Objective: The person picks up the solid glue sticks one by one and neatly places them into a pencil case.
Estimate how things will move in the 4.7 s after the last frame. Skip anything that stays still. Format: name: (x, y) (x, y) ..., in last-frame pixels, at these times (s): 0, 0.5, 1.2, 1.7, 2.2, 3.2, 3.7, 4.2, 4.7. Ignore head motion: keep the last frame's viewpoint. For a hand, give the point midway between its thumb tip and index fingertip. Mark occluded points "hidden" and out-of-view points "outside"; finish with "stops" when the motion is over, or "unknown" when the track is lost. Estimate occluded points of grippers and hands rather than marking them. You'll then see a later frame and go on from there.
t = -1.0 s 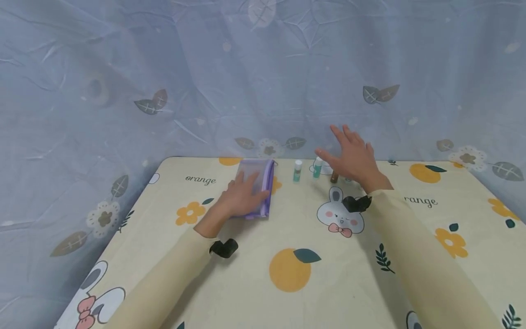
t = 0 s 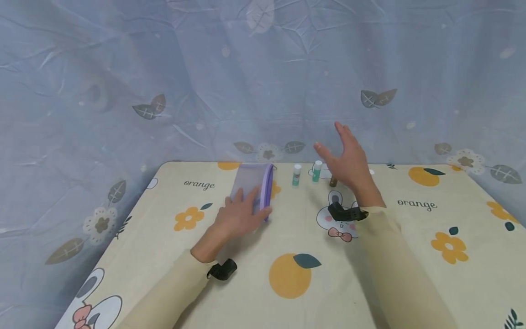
green glue stick with white cap: hidden hidden hidden (364, 184) (365, 182) (368, 178) (367, 178) (370, 174) (374, 165)

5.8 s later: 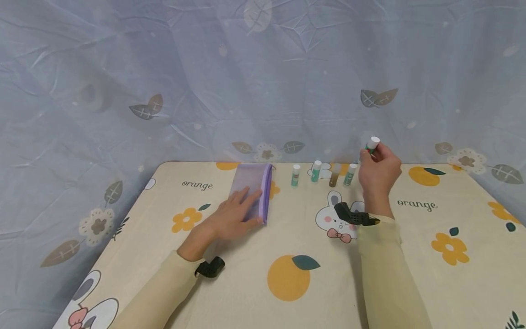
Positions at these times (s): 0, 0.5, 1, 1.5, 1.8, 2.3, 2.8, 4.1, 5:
green glue stick with white cap: (371, 148) (364, 143) (361, 141) (350, 148) (349, 148) (338, 145) (318, 143) (283, 148) (277, 162)
right hand: (367, 143) (360, 139) (357, 138) (347, 144) (345, 145) (333, 142) (313, 143) (280, 148) (274, 162)

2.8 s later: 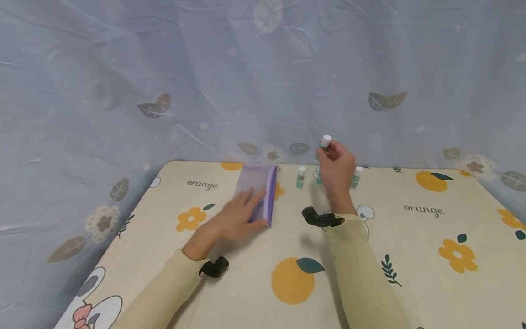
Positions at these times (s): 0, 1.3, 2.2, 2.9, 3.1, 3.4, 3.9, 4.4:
green glue stick with white cap: (325, 145) (290, 149) (282, 164) (279, 171) (279, 172) stops
right hand: (320, 145) (286, 150) (280, 163) (277, 170) (277, 172) (277, 174) (276, 174) (274, 178)

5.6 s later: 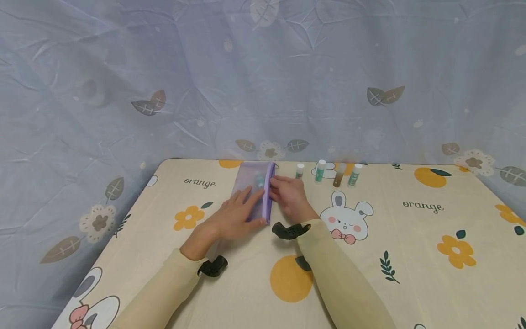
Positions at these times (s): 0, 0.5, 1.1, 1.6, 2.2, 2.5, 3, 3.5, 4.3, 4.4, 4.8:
green glue stick with white cap: (260, 181) (248, 181) stops
right hand: (271, 178) (271, 177) (272, 169) (270, 163) (272, 157) (275, 153) (288, 144) (305, 139) (342, 134) (346, 134) (362, 137)

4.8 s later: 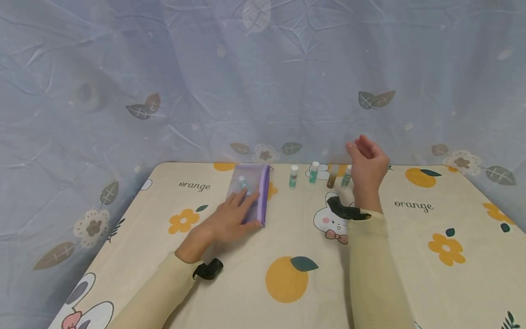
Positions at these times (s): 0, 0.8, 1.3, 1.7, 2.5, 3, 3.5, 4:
green glue stick with white cap: (347, 176) (347, 176) (347, 176) (348, 175) (350, 173) (352, 171) (354, 166) (358, 160)
right hand: (353, 139) (358, 148) (352, 158) (349, 164) (348, 171) (348, 169) (351, 164) (354, 159)

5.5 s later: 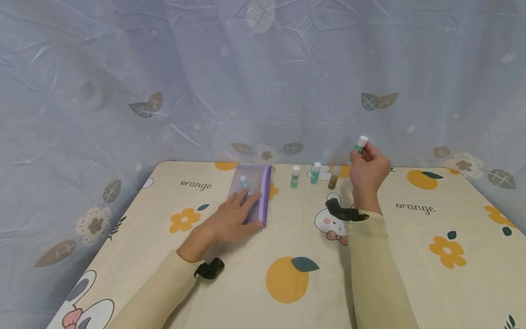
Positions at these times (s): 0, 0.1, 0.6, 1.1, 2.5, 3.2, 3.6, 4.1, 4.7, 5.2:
green glue stick with white cap: (360, 146) (359, 146) (345, 146) (329, 144) (281, 145) (277, 155) (275, 163) (273, 170) (272, 174) (272, 175)
right hand: (357, 145) (356, 145) (344, 145) (326, 144) (280, 144) (275, 155) (273, 163) (271, 171) stops

